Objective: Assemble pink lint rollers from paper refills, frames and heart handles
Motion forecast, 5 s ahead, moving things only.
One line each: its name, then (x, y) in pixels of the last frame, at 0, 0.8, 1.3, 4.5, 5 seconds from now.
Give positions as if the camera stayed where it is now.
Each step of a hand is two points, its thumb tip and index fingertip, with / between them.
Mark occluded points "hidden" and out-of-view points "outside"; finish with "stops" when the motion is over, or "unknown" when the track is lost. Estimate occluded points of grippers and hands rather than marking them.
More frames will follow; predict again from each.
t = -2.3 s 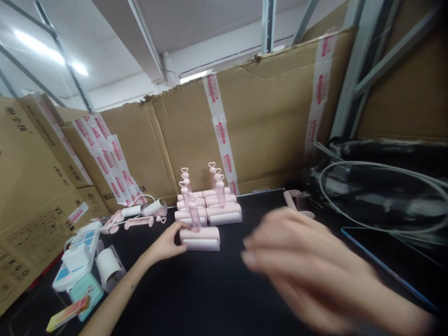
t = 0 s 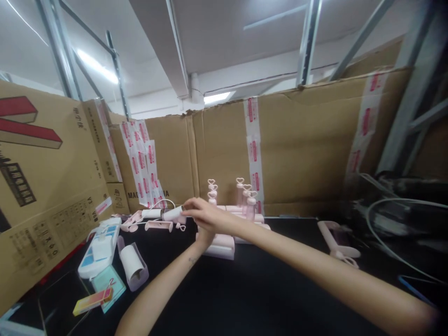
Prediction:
pink lint roller with heart handle: (219, 244) (218, 238) (220, 234) (222, 235) (226, 235)
left hand: (259, 198)/(255, 196) (266, 209)/(263, 214) (265, 208)/(264, 211) (255, 198)/(257, 204) (251, 199)/(258, 208)
right hand: (238, 213)/(229, 214) (255, 209)/(254, 204) (257, 207)/(259, 207) (257, 203)/(253, 203) (259, 204)/(257, 200)

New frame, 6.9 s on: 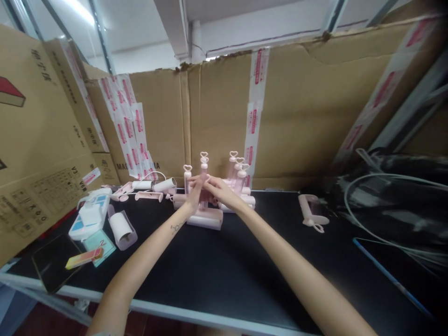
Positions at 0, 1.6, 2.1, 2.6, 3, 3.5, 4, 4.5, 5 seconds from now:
pink lint roller with heart handle: (205, 216) (210, 202) (205, 202) (205, 209) (214, 199) stops
pink lint roller with heart handle: (184, 198) (184, 198) (191, 186) (210, 187) (217, 188) stops
white paper refill roll: (165, 186) (165, 186) (165, 186) (165, 186) (165, 186) (175, 176) (207, 195) (261, 229) (279, 214)
translucent purple roller cover: (170, 191) (170, 191) (170, 191) (170, 191) (170, 191) (178, 183) (207, 202) (261, 239) (250, 221)
right hand: (244, 177)/(236, 182) (244, 178)/(241, 180) (253, 211)/(255, 192) (255, 221)/(254, 209) (269, 249)/(257, 237) (270, 275)/(260, 270) (306, 226)/(291, 222) (301, 243)/(287, 220) (314, 222)/(307, 206)

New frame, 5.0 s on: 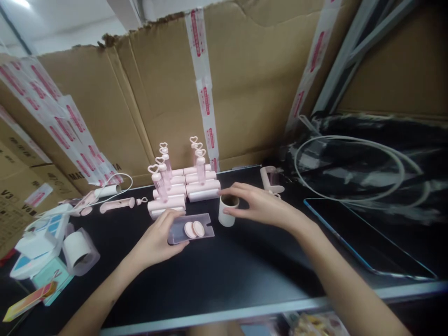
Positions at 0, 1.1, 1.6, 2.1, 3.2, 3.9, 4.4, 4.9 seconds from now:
white paper refill roll: (227, 211) (227, 210) (227, 210) (222, 227) (212, 254) (203, 249) (206, 239) (196, 235)
translucent purple roller cover: (190, 230) (139, 249) (142, 239) stops
round pink end cap: (190, 231) (204, 244) (203, 249) (208, 264) hidden hidden hidden hidden
round pink end cap: (199, 229) (210, 251) (225, 261) (225, 261) (235, 268) (209, 242) (207, 229) (190, 217)
pink roller frame: (267, 179) (267, 179) (267, 179) (267, 179) (267, 179) (267, 179) (267, 179) (249, 164)
left hand: (229, 235)/(231, 210) (189, 248)/(196, 225) (252, 264)/(253, 236) (248, 269)/(245, 229) (250, 267)/(248, 236) (249, 264)/(237, 218) (244, 260)/(238, 232) (244, 259)/(223, 217)
right hand: (272, 207)/(265, 190) (246, 231)/(248, 236) (266, 247)/(262, 246) (255, 219)/(252, 196) (267, 262)/(258, 244) (251, 246)/(239, 235) (281, 195)/(271, 187) (300, 165)/(303, 162)

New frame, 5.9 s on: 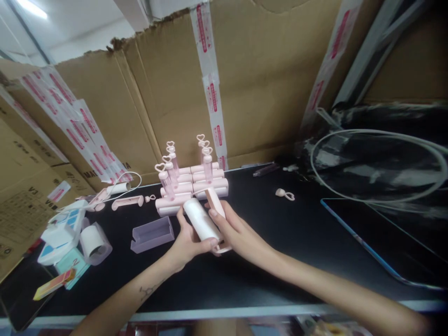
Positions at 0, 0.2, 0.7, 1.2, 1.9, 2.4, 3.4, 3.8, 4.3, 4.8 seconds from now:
white paper refill roll: (202, 222) (202, 223) (203, 236) (202, 246) (207, 259) (213, 259) (198, 240) (204, 225) (202, 253) (216, 249)
translucent purple roller cover: (153, 235) (153, 235) (153, 235) (153, 235) (153, 235) (153, 235) (153, 235) (198, 250) (211, 260) (217, 253)
round pink end cap: (190, 204) (191, 203) hidden hidden hidden hidden (199, 212) (183, 211) hidden hidden
pink roller frame: (216, 211) (212, 210) (219, 240) (215, 251) (221, 270) (222, 270) (213, 233) (211, 211) (204, 240) (217, 238)
translucent pink handle tube: (265, 170) (265, 170) (265, 170) (265, 170) (265, 170) (265, 170) (265, 170) (265, 170) (265, 170) (252, 186)
left hand: (263, 234)/(234, 197) (265, 240)/(234, 198) (259, 257)/(242, 202) (248, 264)/(249, 213) (246, 286)/(249, 234) (238, 278)/(251, 232) (224, 261)/(210, 208) (229, 257)/(218, 213) (240, 254)/(232, 214) (235, 254)/(238, 222)
right hand: (257, 207)/(252, 201) (254, 213)/(253, 213) (255, 221)/(249, 204) (265, 236)/(248, 222) (268, 253)/(266, 255) (269, 251)/(254, 243) (251, 224)/(244, 215) (264, 214)/(259, 196) (252, 238)/(244, 227) (295, 170)/(288, 168)

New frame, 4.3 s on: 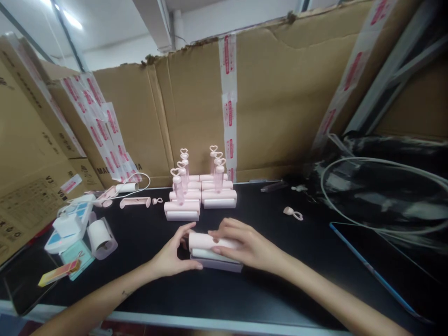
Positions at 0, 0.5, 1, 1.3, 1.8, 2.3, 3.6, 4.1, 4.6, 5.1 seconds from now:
white paper refill roll: (212, 253) (222, 252) (221, 262) (221, 262) (219, 264) (213, 254) (216, 268) (222, 268) (217, 267) (209, 270)
translucent purple roller cover: (217, 263) (225, 260) (227, 273) (227, 275) (228, 277) (220, 264) (218, 274) (223, 272) (226, 279) (220, 281)
pink roller frame: (212, 242) (222, 241) (223, 251) (222, 252) (218, 254) (212, 244) (220, 263) (230, 266) (224, 264) (216, 268)
translucent pink handle tube: (274, 187) (258, 196) (246, 204) (217, 231) (206, 232) hidden (212, 242) (229, 241) (216, 219) (204, 229)
pink heart-shaped handle cap: (293, 214) (293, 214) (293, 214) (293, 214) (293, 214) (293, 214) (293, 214) (278, 198) (250, 222) (247, 224)
left hand: (247, 261)/(240, 220) (241, 261)/(246, 228) (242, 264)/(248, 233) (244, 265)/(248, 235) (243, 265)/(242, 235) (244, 263)/(240, 238) (259, 289)/(241, 221) (296, 237)/(274, 240) (253, 201)/(280, 250) (251, 205)/(286, 225)
right hand: (263, 245)/(254, 233) (306, 185)/(298, 182) (291, 207)/(287, 200) (268, 241)/(264, 239) (260, 237)/(258, 241) (252, 236)/(248, 237) (239, 253)/(253, 232) (333, 206)/(337, 206) (274, 218)/(266, 213) (253, 214)/(246, 217)

